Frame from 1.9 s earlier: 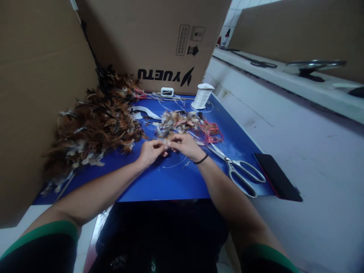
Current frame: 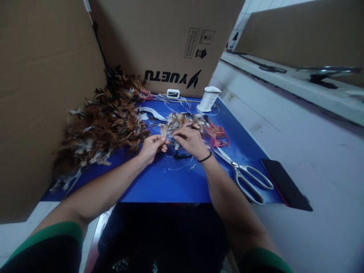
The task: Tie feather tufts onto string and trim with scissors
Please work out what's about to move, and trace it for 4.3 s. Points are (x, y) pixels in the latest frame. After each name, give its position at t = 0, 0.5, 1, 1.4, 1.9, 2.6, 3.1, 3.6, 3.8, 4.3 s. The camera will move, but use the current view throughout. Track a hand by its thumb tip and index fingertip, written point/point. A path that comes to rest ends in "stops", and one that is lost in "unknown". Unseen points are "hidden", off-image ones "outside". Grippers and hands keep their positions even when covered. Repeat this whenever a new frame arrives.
small brown and white feather tuft: (164, 133) (166, 134) (168, 137) (169, 138) (165, 132) (171, 136) (166, 132) (167, 133) (167, 133) (171, 140)
right hand: (176, 137)/(172, 137) (175, 137)/(171, 138) (174, 138)/(170, 141) (175, 143)/(170, 139) (175, 136)/(176, 140) (177, 149)/(178, 154) (175, 142)/(173, 145) (171, 140)/(168, 142) (173, 136)/(172, 136) (179, 129)/(179, 131)

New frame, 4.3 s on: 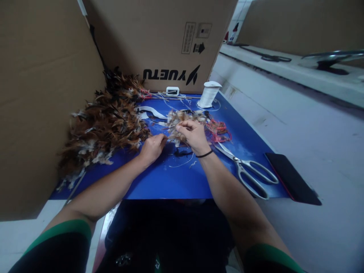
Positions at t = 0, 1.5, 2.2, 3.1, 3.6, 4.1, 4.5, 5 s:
small brown and white feather tuft: (170, 137) (170, 138) (169, 137) (166, 129) (163, 127) (162, 126) (168, 134) (171, 134)
left hand: (167, 142)/(168, 142) (165, 140)/(166, 140) (164, 139)/(166, 139) (163, 134)/(162, 136) (165, 132)/(161, 135) (164, 133)/(162, 136) (169, 137)/(167, 138) (170, 140)/(168, 141)
right hand: (177, 126)/(178, 128) (173, 132)/(172, 134) (170, 134)/(172, 136) (177, 131)/(177, 132) (181, 143)/(174, 144) (176, 135)/(176, 133) (171, 141)/(172, 137) (173, 140)/(176, 137)

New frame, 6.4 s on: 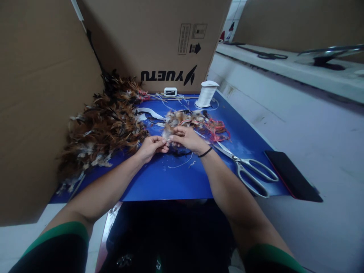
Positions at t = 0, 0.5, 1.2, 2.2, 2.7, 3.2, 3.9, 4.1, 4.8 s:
small brown and white feather tuft: (168, 135) (162, 129) (168, 134) (171, 142) (171, 143) (168, 135) (153, 123) stops
left hand: (169, 141)/(167, 143) (165, 136)/(164, 141) (168, 139)/(165, 142) (168, 142)/(167, 145) (168, 143)/(167, 147) (167, 139)/(165, 143) (157, 130)/(154, 133) stops
right hand: (170, 139)/(172, 137) (174, 139)/(174, 131) (175, 135)/(174, 130) (175, 141)/(170, 136) (173, 143)/(169, 136) (179, 125)/(181, 123) (181, 139)/(175, 140) (176, 139)/(172, 138) (170, 142)/(170, 140)

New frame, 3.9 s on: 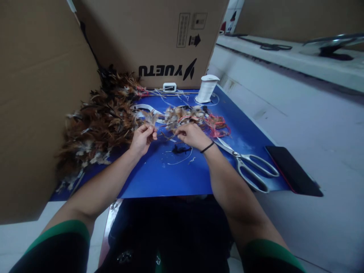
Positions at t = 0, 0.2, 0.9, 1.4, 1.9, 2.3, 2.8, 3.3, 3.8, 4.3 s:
small brown and white feather tuft: (151, 119) (151, 119) (150, 120) (149, 118) (144, 118) (143, 118) (146, 118) (154, 121) (159, 123) (160, 124)
left hand: (155, 126)/(152, 130) (154, 126)/(151, 129) (155, 126)/(152, 130) (152, 125)/(150, 129) (149, 123)/(148, 128) (147, 123)/(147, 127) (149, 124)/(149, 127) (156, 127)/(155, 131) (158, 131)/(158, 133) (161, 132)/(160, 134)
right hand: (180, 135)/(174, 136) (175, 135)/(171, 134) (170, 139)/(169, 137) (170, 133)/(170, 136) (168, 130)/(168, 130) (164, 133)/(163, 134) (163, 132)/(163, 133) stops

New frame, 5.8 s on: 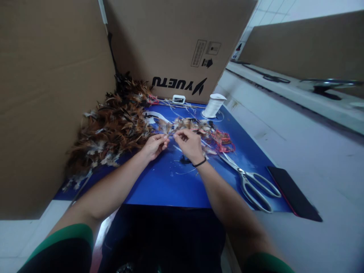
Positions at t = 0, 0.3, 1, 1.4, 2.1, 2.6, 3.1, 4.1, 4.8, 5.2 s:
small brown and white feather tuft: (168, 130) (170, 130) (171, 131) (173, 132) (175, 131) (176, 131) (171, 128) (158, 121) (172, 129) (178, 135)
black feather: (185, 161) (185, 161) (185, 161) (185, 161) (185, 161) (185, 161) (185, 161) (189, 163) (191, 151) (188, 144)
left hand: (170, 136)/(167, 139) (173, 138)/(169, 141) (174, 139)/(170, 143) (175, 141)/(171, 145) (175, 141)/(173, 142) (171, 138)/(172, 142) (172, 138)/(169, 140) (162, 129)/(160, 131) (172, 137)/(169, 140) (178, 143)/(174, 145)
right hand: (177, 135)/(175, 135) (171, 139)/(171, 138) (172, 138)/(173, 139) (171, 139)/(175, 142) (171, 136)/(175, 140) (170, 134)/(175, 139) (177, 137)/(179, 134) (187, 160)/(186, 161) (182, 147)/(181, 145) (183, 146)/(183, 144)

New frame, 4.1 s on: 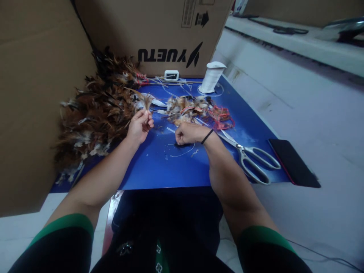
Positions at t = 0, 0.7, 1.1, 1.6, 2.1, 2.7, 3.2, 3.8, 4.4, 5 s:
small brown and white feather tuft: (144, 102) (161, 110) (168, 116) (160, 111) (163, 113) (163, 114) (163, 113) (152, 106) (153, 108) (164, 116)
black feather: (182, 145) (183, 132) (179, 124) (177, 118) (179, 109) (177, 110) (174, 112) (160, 96) (161, 98) (170, 105)
left hand: (150, 111)/(148, 114) (162, 120)/(160, 123) (168, 125)/(165, 128) (163, 121)/(162, 124) (164, 122)/(162, 126) (164, 121)/(162, 125) (162, 122)/(162, 127) (156, 115)/(156, 119) (159, 117)/(158, 121) (166, 124)/(164, 127)
right hand: (182, 142)/(180, 143) (174, 129)/(173, 127) (174, 128)/(174, 126) (168, 125)/(169, 120) (164, 116)/(170, 121) (164, 116)/(168, 121) (163, 117)/(166, 123) (181, 118)/(177, 118) (179, 110)/(178, 113) (173, 109)/(175, 112)

